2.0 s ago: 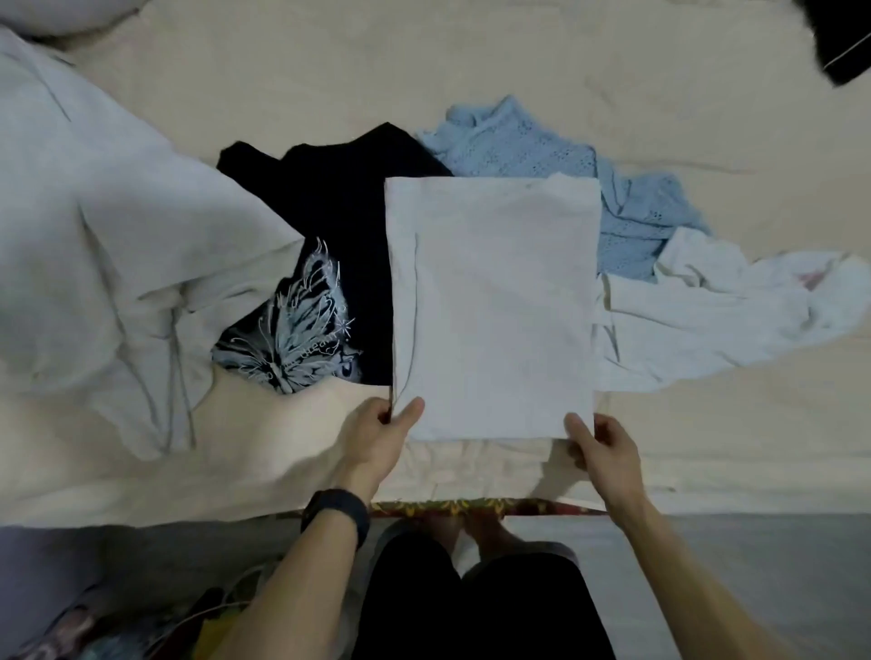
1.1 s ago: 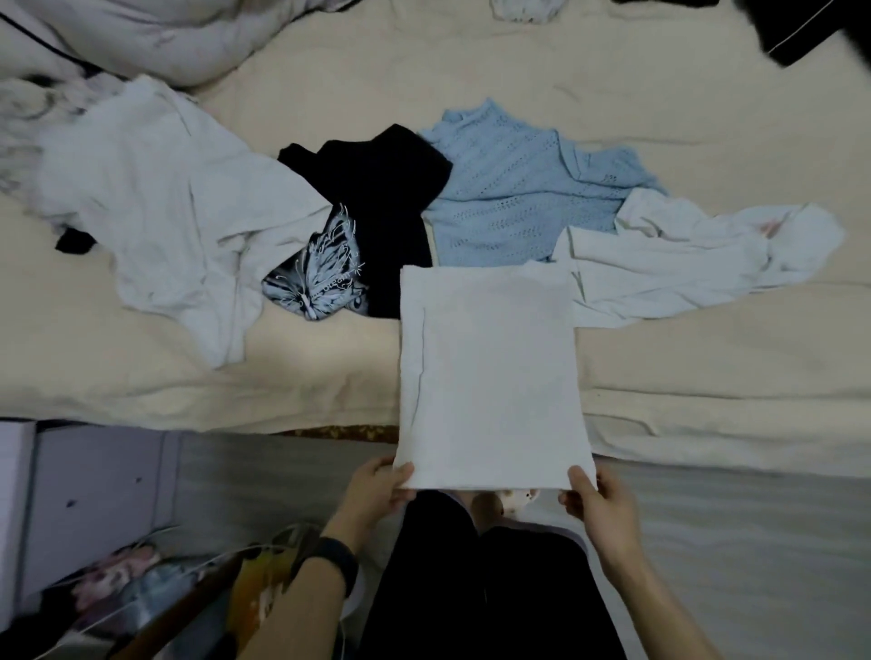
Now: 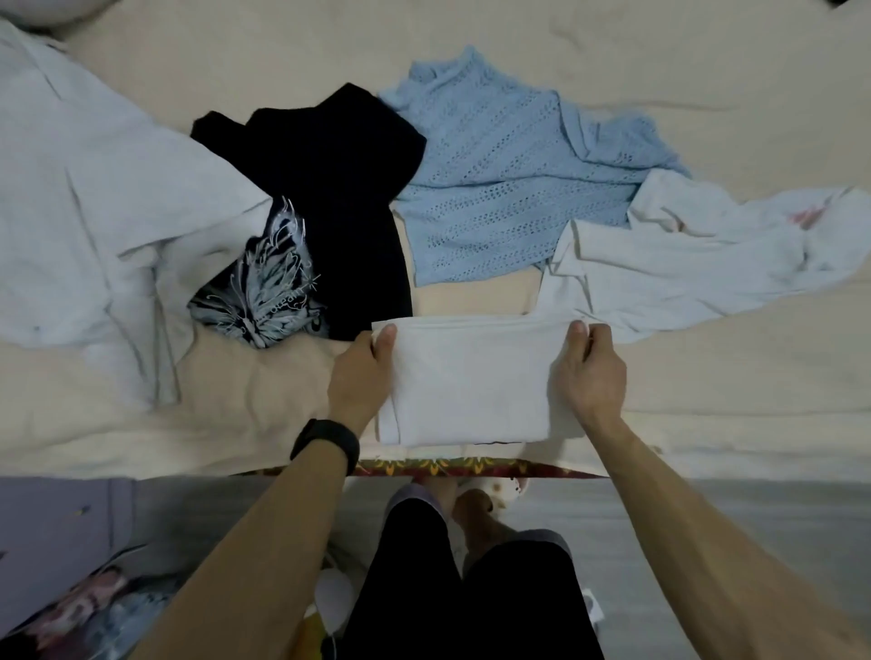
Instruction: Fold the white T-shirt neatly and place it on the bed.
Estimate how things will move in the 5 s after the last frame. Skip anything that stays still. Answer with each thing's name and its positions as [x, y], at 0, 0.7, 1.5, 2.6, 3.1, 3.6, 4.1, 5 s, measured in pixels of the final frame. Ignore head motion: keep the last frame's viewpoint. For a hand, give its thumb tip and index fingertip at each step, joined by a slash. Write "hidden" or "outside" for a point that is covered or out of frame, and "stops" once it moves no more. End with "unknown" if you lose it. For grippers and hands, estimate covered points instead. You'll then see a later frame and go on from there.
white T-shirt with dark red print: [474, 381] [477, 371] [474, 369] [486, 373] outside hidden hidden outside
left hand: [387, 327]/[380, 360] [397, 288]/[382, 322] [431, 349]/[418, 303] [405, 340]/[405, 335] outside unknown
right hand: [585, 323]/[578, 346] [579, 315]/[570, 340] [527, 352]/[561, 316] [585, 357]/[577, 366] outside unknown

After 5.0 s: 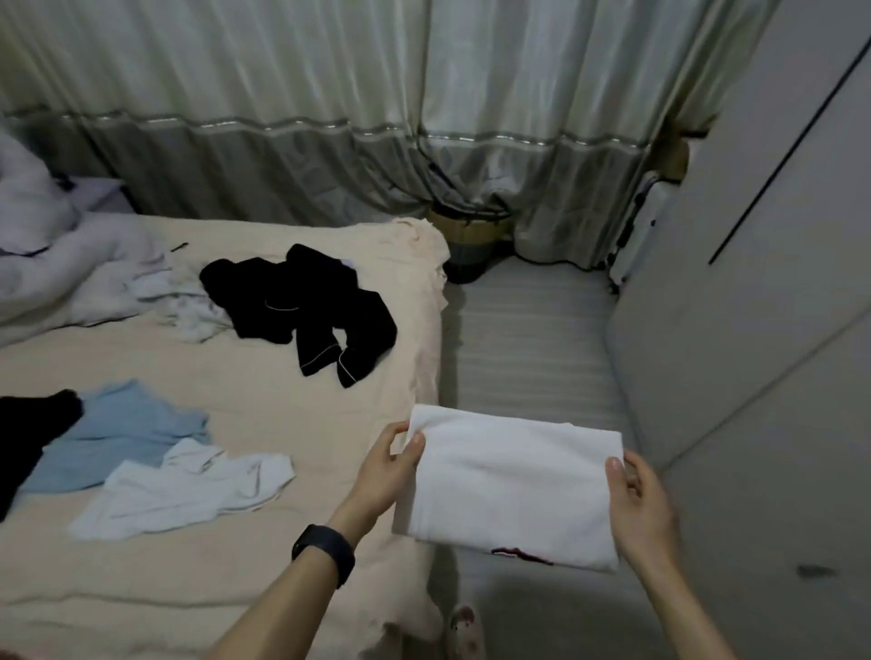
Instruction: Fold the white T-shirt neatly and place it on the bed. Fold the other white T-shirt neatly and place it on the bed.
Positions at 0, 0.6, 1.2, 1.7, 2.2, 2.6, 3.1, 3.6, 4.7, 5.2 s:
white T-shirt with dark red print: [513, 487] [424, 437] [361, 480] [365, 484] stops
left hand: [421, 432]/[420, 426] [351, 462]/[348, 466] [319, 531]/[317, 546] [326, 535]/[324, 553] [372, 499]/[336, 506] [369, 509]/[333, 513] [354, 554]/[326, 552] [262, 593]/[200, 579] outside outside
right hand: [613, 463]/[613, 457] [451, 371]/[450, 373] [351, 421]/[350, 423] [355, 428]/[353, 429] [365, 472]/[343, 460] [364, 466]/[346, 452] [392, 429]/[372, 428] [386, 473]/[351, 466] [9, 646]/outside [74, 580]/[87, 563]

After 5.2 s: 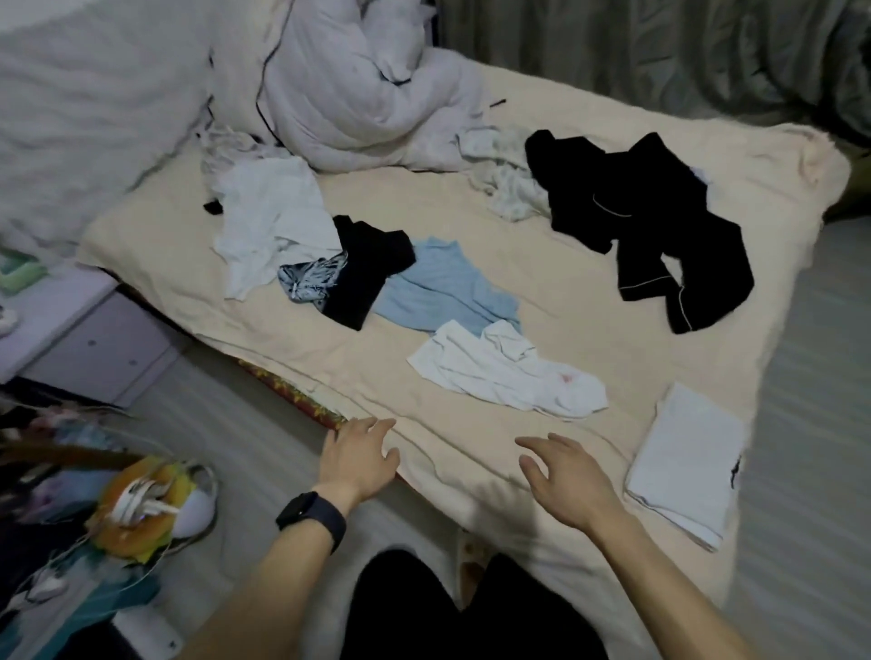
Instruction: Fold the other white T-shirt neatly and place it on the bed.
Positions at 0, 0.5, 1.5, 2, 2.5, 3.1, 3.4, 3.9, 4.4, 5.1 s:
white T-shirt with pink lettering: [501, 370] [501, 370] [367, 312] [290, 191] [261, 63] [259, 85] [257, 121] [313, 121] [264, 127] [271, 144]
left hand: [396, 445]/[393, 414] [382, 376]/[387, 357] [367, 286]/[401, 269] [241, 85]/[265, 73] outside outside [217, 45]/[225, 40] [262, 54]/[274, 60] outside [182, 49]/[193, 51]
right hand: [527, 455]/[519, 437] [511, 402]/[532, 388] [374, 265]/[371, 254] [262, 135]/[267, 111] outside outside/[274, 10] [261, 5]/[270, 16] outside [264, 26]/[265, 17] [322, 47]/[316, 57]

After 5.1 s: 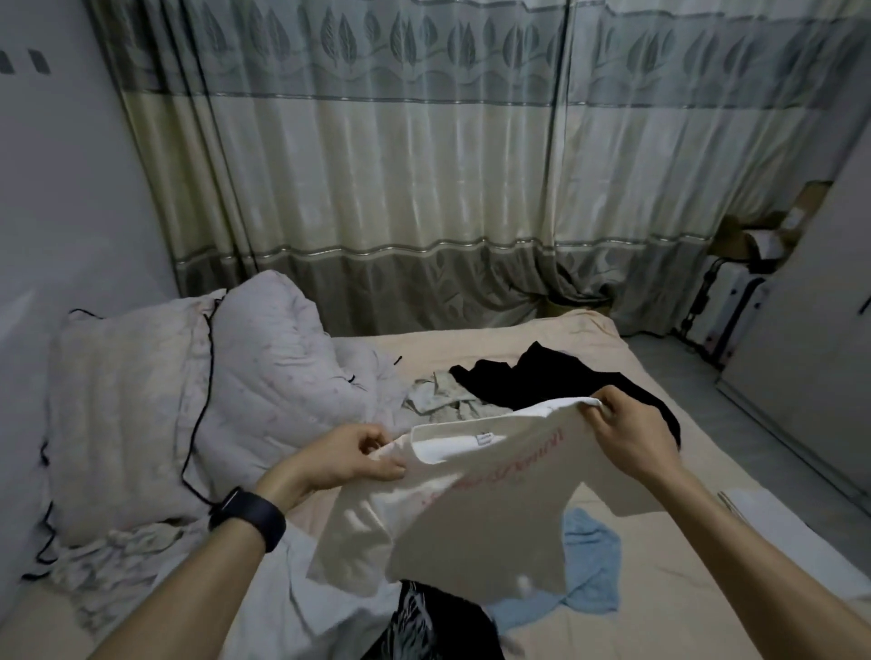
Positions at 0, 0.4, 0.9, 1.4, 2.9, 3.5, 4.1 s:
white T-shirt with pink lettering: [479, 510] [458, 506] outside outside [461, 651] outside outside
left hand: [406, 469]/[394, 464] [342, 429]/[354, 436] [383, 580]/[341, 600] outside outside outside outside
right hand: [584, 402]/[591, 412] [582, 459]/[589, 473] [659, 553]/[679, 587] outside outside outside outside

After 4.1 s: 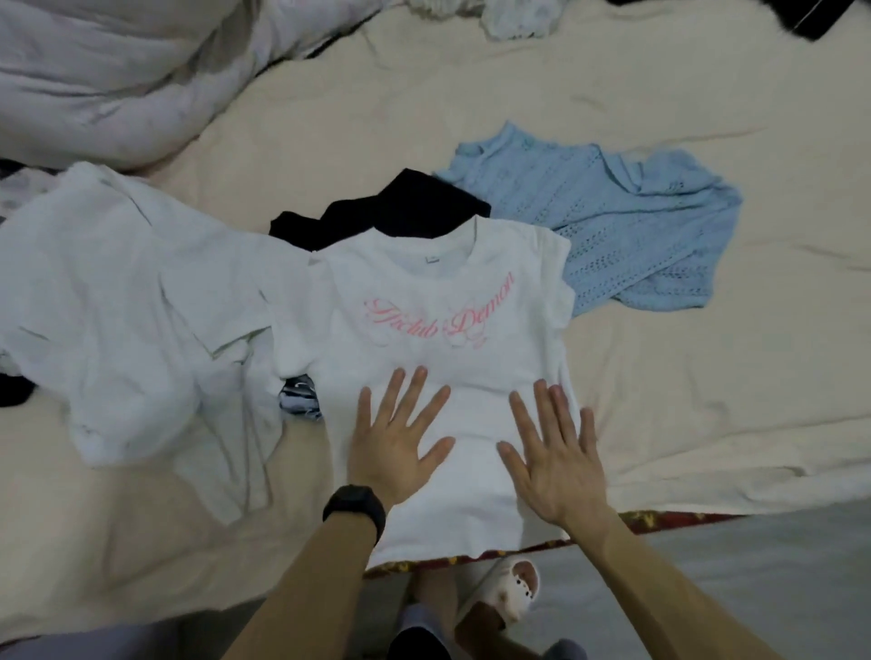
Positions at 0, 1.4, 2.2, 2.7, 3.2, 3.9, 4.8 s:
white T-shirt with pink lettering: [449, 388] [517, 343] [517, 357] [506, 354] [458, 372] [459, 367] [456, 360]
left hand: [447, 438]/[441, 389] [603, 264]/[572, 237] [623, 245]/[609, 243] [605, 237]/[613, 239] [487, 264]/[482, 241] [542, 244]/[535, 233] [509, 346]/[498, 307]
right hand: [506, 442]/[520, 395] [577, 303]/[579, 313] [613, 301]/[615, 315] [604, 321]/[615, 318] [534, 352]/[541, 370] [557, 338]/[568, 358] [545, 308]/[540, 313]

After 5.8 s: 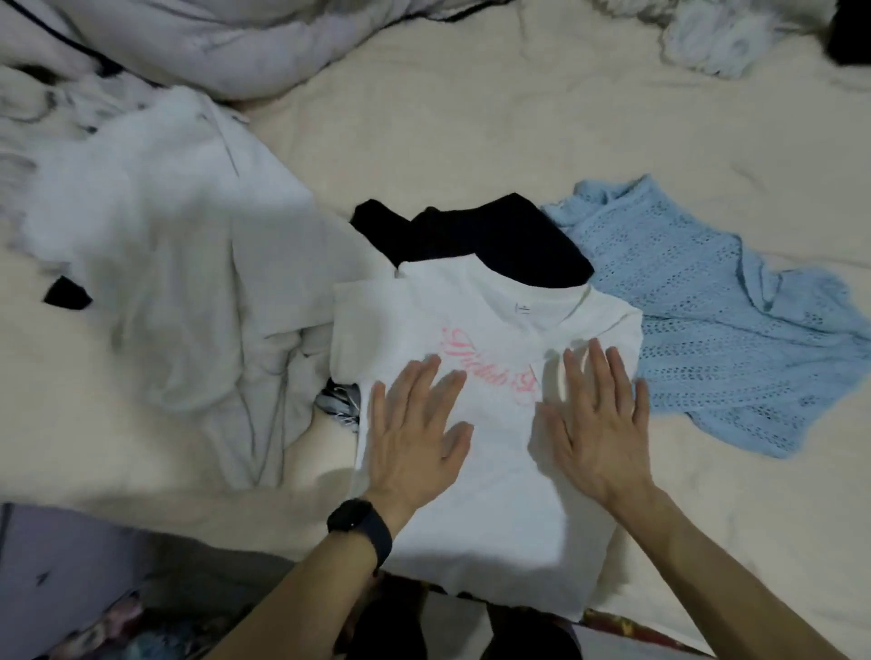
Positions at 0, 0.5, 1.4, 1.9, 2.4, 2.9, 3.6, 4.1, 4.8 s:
white T-shirt with pink lettering: [490, 429] [438, 439] [400, 443] [457, 437] [458, 433] [450, 418] [469, 427] [480, 424] outside
left hand: [463, 421]/[450, 369] [342, 340]/[334, 337] [329, 359]/[309, 362] [393, 403]/[384, 381] [363, 372]/[364, 365] [380, 358]/[367, 319] [414, 434]/[414, 378] [363, 559]/[362, 553] outside
right hand: [553, 406]/[577, 356] [370, 301]/[369, 293] [366, 290]/[341, 285] [433, 300]/[456, 287] [396, 269]/[430, 277] [456, 285]/[453, 267] [550, 444]/[595, 420] [550, 604]/[552, 602] outside

